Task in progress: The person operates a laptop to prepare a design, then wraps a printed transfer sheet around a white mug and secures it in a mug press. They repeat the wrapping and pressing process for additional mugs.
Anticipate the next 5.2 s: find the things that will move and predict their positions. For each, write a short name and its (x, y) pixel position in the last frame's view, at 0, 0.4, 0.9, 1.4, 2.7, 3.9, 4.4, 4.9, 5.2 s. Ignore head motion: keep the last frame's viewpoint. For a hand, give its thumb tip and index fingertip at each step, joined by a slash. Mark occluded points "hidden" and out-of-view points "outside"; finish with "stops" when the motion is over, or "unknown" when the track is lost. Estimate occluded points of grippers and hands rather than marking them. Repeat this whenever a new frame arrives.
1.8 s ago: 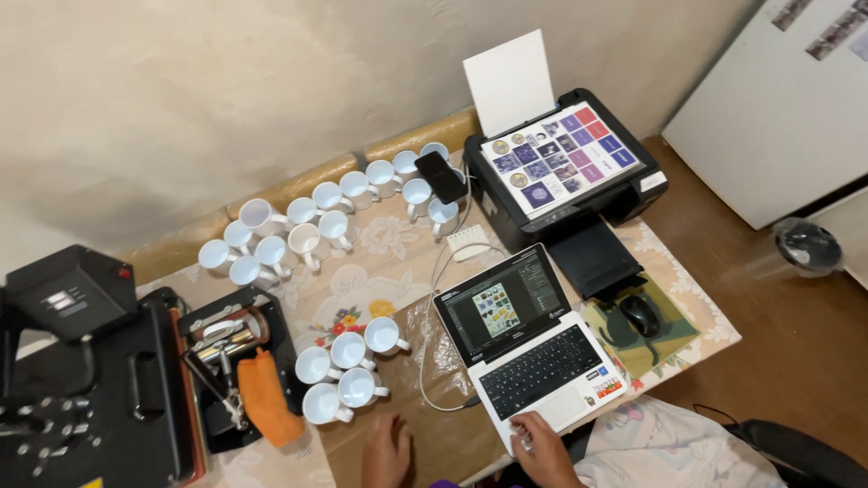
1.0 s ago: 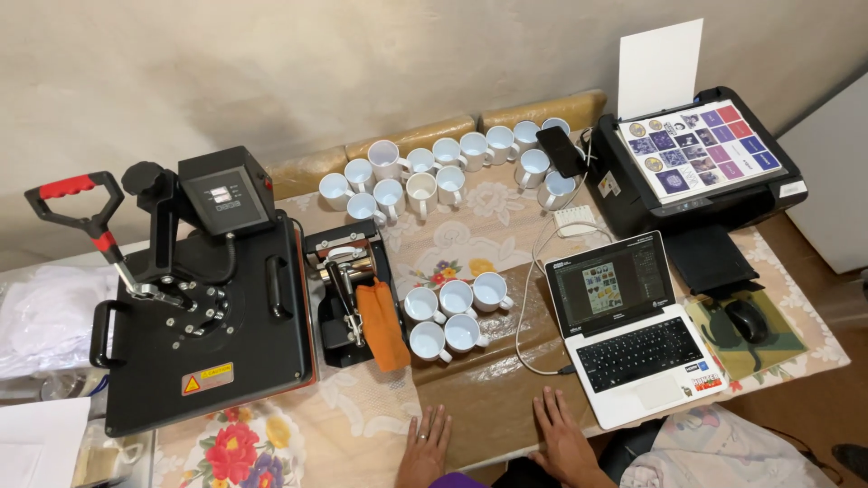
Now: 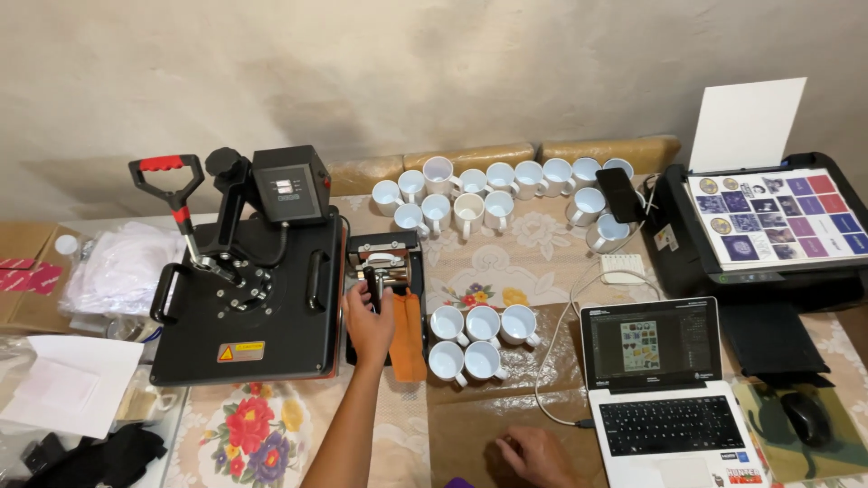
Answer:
black mug press lever handle: (373, 291) (374, 270) (386, 268) stops
left hand: (387, 292)/(368, 284) (380, 252)/(396, 275) (404, 256)/(409, 277) stops
right hand: (498, 445)/(502, 444) (444, 383)/(446, 365) (408, 361)/(417, 315) (415, 349)/(419, 325) (422, 349)/(419, 311) (420, 356)/(419, 311) stops

